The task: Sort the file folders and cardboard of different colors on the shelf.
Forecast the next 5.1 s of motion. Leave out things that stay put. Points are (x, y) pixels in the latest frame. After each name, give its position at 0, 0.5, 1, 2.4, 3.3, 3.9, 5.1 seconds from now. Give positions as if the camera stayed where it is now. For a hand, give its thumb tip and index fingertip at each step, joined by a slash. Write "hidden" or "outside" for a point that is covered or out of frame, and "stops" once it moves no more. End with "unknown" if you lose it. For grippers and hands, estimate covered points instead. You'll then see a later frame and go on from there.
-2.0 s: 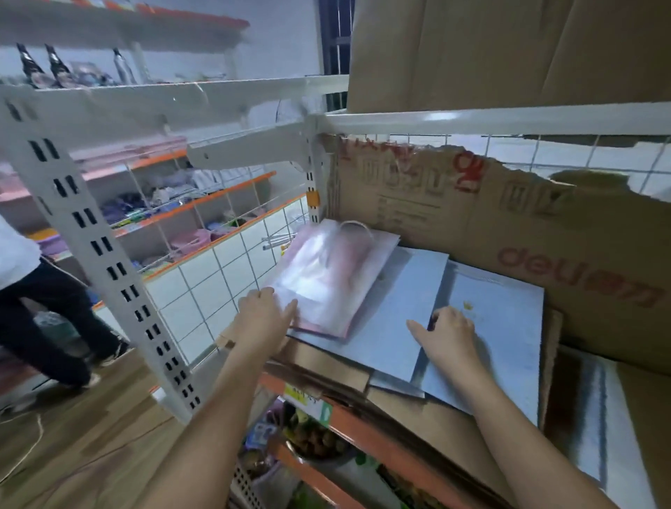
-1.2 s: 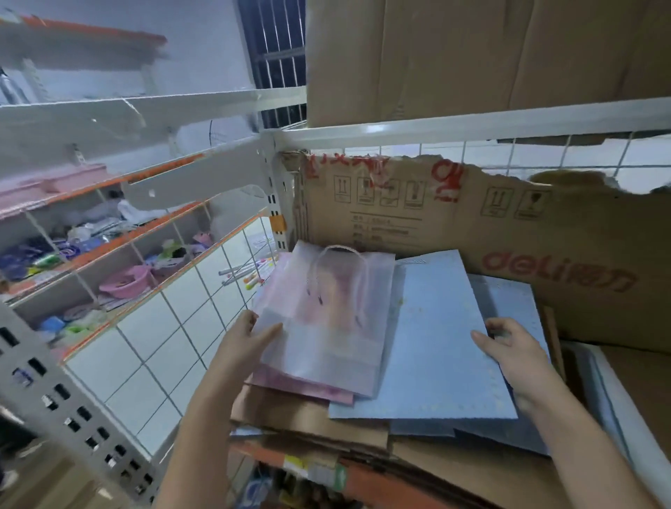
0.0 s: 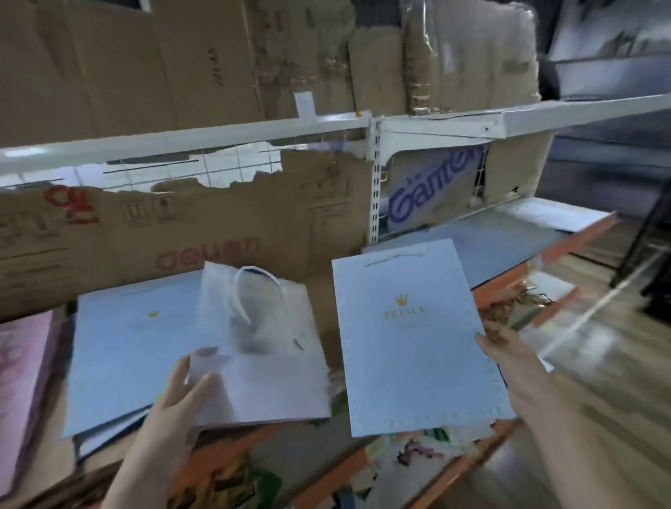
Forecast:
translucent white gift bag: (260, 346) (442, 297) (468, 236) (474, 234) (566, 202) (556, 212) hidden
light blue Prince gift bag: (416, 338) (581, 318) (569, 247) (500, 233) stops
left hand: (216, 368)/(211, 352) (408, 312)/(408, 300) (442, 247)/(446, 234) (463, 245)/(464, 233) (554, 208)/(553, 201) (553, 223)/(533, 222) (475, 295)/(455, 290)
right hand: (473, 331)/(474, 327) (639, 330)/(635, 322) (603, 246)/(600, 246) (507, 232)/(498, 231) (586, 203)/(578, 204) (578, 209)/(570, 210) (472, 255)/(456, 257)

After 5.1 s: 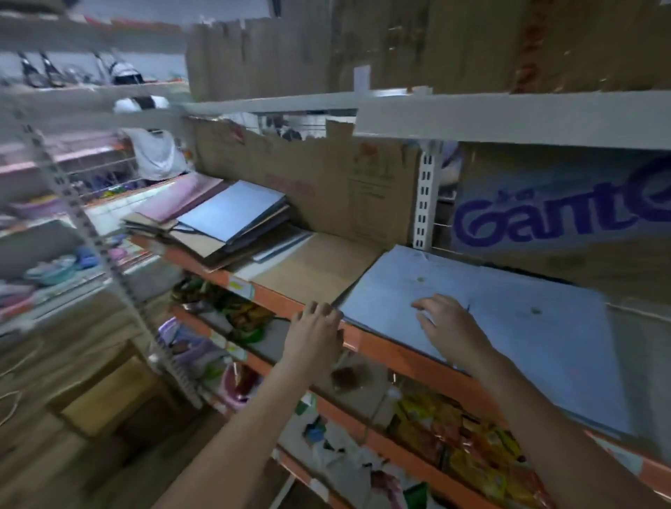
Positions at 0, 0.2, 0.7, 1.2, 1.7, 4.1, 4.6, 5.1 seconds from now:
light blue Prince gift bag: (233, 210) (233, 210) (233, 210) (233, 210) (230, 213) (545, 359) (543, 339) (539, 337)
pink printed gift bag: (178, 196) (178, 196) (178, 196) (178, 196) (191, 204) hidden hidden (577, 321)
left hand: (344, 325)/(343, 308) (273, 311)/(275, 299) (190, 262)/(190, 260) (153, 226)/(153, 224) (168, 208)/(155, 202) unknown
right hand: (421, 307)/(414, 298) (347, 296)/(341, 291) (256, 233)/(255, 231) (248, 219)/(262, 214) (250, 216)/(265, 216) (654, 383)/outside (610, 338)/(617, 345) outside

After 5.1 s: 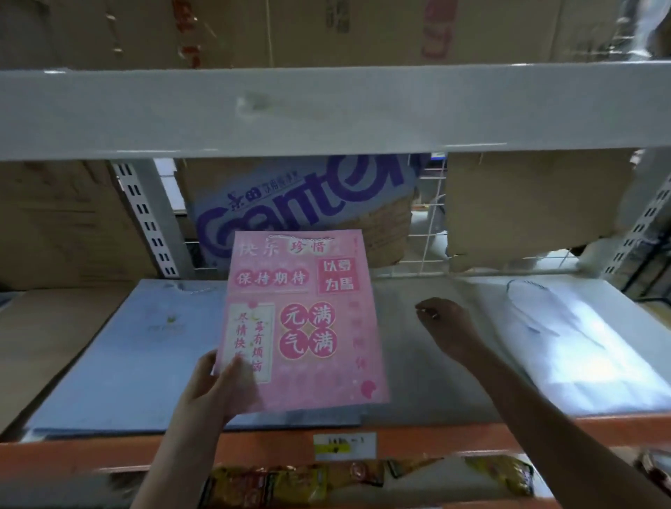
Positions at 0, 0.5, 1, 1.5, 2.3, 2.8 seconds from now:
pink printed gift bag: (304, 320) (433, 344) (442, 351) (442, 351) hidden hidden
left hand: (243, 357)/(238, 348) (386, 358)/(361, 334) (403, 374)/(384, 354) (324, 366)/(319, 362) outside outside
right hand: (421, 311)/(417, 307) (510, 310)/(499, 310) (508, 318)/(496, 314) (462, 310)/(453, 304) outside outside

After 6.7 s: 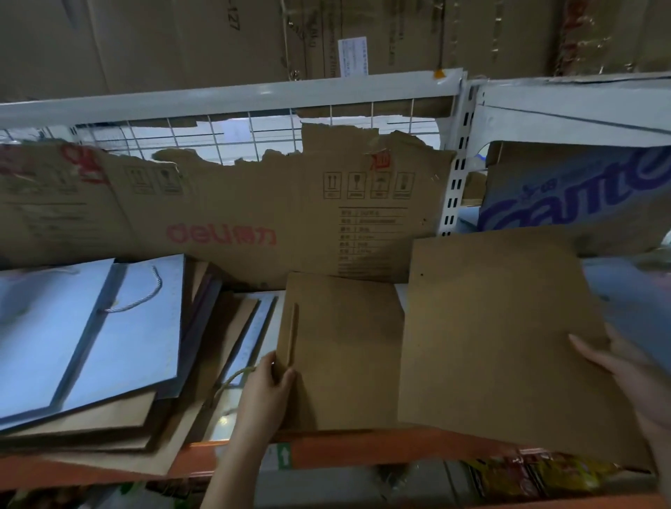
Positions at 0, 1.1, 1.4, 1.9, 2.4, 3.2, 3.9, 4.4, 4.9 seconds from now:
large brown paper bag: hidden (351, 355) (329, 349) stops
light blue Prince gift bag: (37, 336) (37, 336) (37, 336) (50, 344) (49, 341) (340, 368) (498, 342) (502, 338) (496, 338)
light blue Prince gift bag: (131, 331) (131, 331) (131, 331) (131, 331) (142, 322) (553, 396) outside (648, 322) (625, 323)

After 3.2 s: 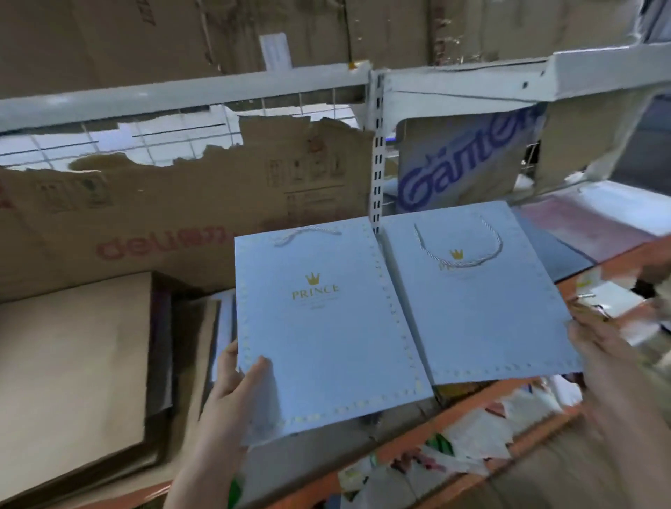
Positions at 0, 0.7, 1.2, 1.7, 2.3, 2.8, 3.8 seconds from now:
light blue Prince gift bag: (323, 327) (438, 275) (443, 267) (442, 268) (444, 264) (475, 257) (475, 257)
light blue Prince gift bag: (477, 294) (560, 265) (501, 249) (481, 257) (455, 261) (452, 248) (452, 248)
left hand: (273, 356)/(264, 338) (404, 278)/(391, 271) (406, 282)/(399, 275) (400, 304)/(388, 308) (385, 307)/(389, 311) (377, 290)/(359, 279) outside
right hand: (568, 321)/(556, 321) (656, 268)/(642, 264) (573, 225)/(562, 224) (552, 243)/(545, 239) (531, 246)/(520, 243) (506, 232)/(496, 223) (163, 409)/(158, 394)

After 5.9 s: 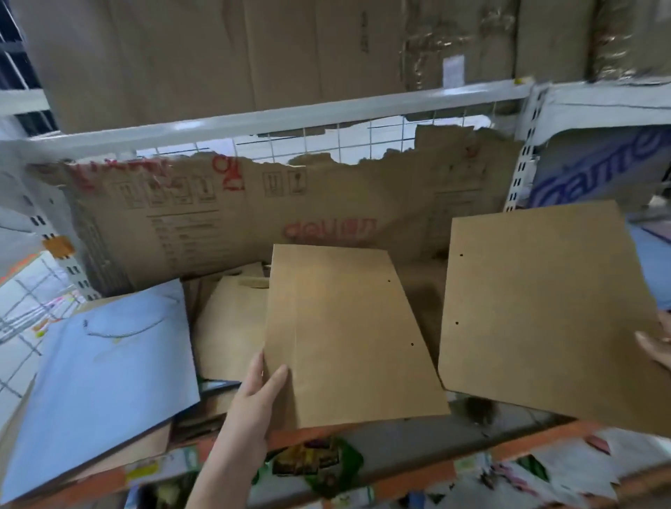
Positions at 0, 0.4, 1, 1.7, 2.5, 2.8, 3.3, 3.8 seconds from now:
large brown paper bag: hidden (422, 320) (442, 310) hidden hidden hidden hidden hidden
large brown paper bag: hidden hidden (584, 279) (457, 309) (414, 306) (414, 306) (414, 306) hidden
light blue Prince gift bag: (105, 378) (105, 378) (105, 378) (105, 378) (105, 378) (132, 377) (175, 351) (356, 329)
small brown bag with cut-out handle: (233, 327) (233, 327) (233, 327) (233, 327) (233, 327) (233, 327) (279, 298) (489, 282)

